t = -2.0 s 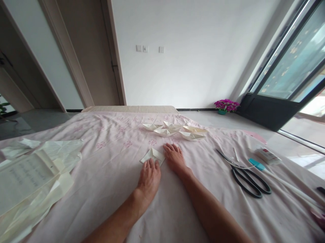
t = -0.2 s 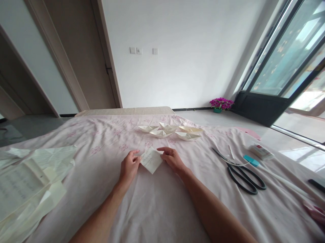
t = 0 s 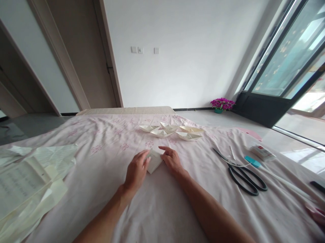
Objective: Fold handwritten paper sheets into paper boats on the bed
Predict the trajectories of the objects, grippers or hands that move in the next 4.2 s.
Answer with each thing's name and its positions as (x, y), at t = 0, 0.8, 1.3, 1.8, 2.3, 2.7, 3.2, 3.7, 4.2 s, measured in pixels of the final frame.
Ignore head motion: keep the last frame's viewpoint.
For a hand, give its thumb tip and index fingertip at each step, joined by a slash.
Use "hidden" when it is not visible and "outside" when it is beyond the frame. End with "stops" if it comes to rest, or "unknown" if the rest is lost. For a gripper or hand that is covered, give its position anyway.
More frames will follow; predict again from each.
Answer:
left hand: (148, 159)/(150, 152) (143, 166)/(154, 160) (137, 162)/(145, 152) (139, 162)/(144, 158) (139, 161)/(139, 161) (131, 163)/(138, 160) (136, 160)/(137, 160) stops
right hand: (164, 157)/(159, 148) (167, 157)/(157, 150) (159, 164)/(153, 156) (156, 160)/(154, 159) (156, 157)/(157, 158) (156, 155)/(157, 157) stops

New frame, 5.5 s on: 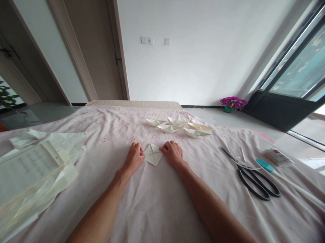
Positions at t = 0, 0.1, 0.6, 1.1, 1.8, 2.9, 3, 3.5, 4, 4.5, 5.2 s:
folded handwritten paper sheet: (153, 155) (153, 155) (156, 156) (157, 156) (156, 156) (148, 143) (151, 144) (152, 153) (153, 152) stops
left hand: (140, 154)/(144, 151) (140, 154)/(147, 145) (147, 158)/(158, 151) (155, 165)/(158, 152) (151, 157)/(155, 153) (141, 143)/(141, 141) (144, 145)/(144, 142) (143, 154)/(149, 154) (144, 157)/(147, 157) (143, 153)/(143, 154) (143, 153)/(142, 154)
right hand: (161, 149)/(164, 149) (161, 148)/(164, 149) (162, 148)/(165, 148) (162, 147)/(165, 147) (162, 149)/(166, 150) (152, 155)/(158, 142) (153, 152)/(157, 145) (161, 153)/(157, 151) (162, 156)/(158, 154) (161, 151)/(163, 156) (163, 154)/(166, 156)

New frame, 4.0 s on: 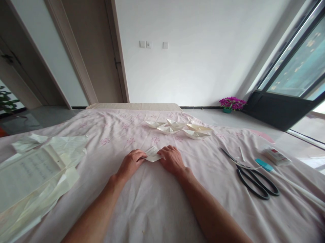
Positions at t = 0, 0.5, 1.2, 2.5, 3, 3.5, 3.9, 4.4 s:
left hand: (144, 159)/(147, 158) (143, 155)/(143, 156) (143, 155)/(142, 156) (143, 154)/(142, 156) (144, 157)/(155, 153) (152, 166)/(157, 156) (153, 169)/(158, 158) (151, 169)/(158, 159)
right hand: (162, 157)/(158, 155) (161, 153)/(163, 158) (163, 155)/(166, 157) (163, 153)/(165, 155) (162, 153)/(166, 154) (159, 154)/(165, 145) (164, 154)/(165, 146) (170, 154)/(169, 147)

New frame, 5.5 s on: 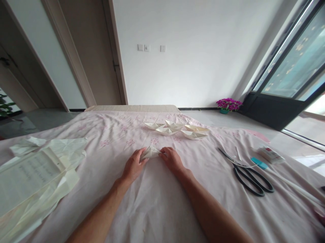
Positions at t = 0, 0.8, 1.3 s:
right hand: (161, 155)/(160, 154) (150, 162)/(148, 157) (155, 156)/(151, 154)

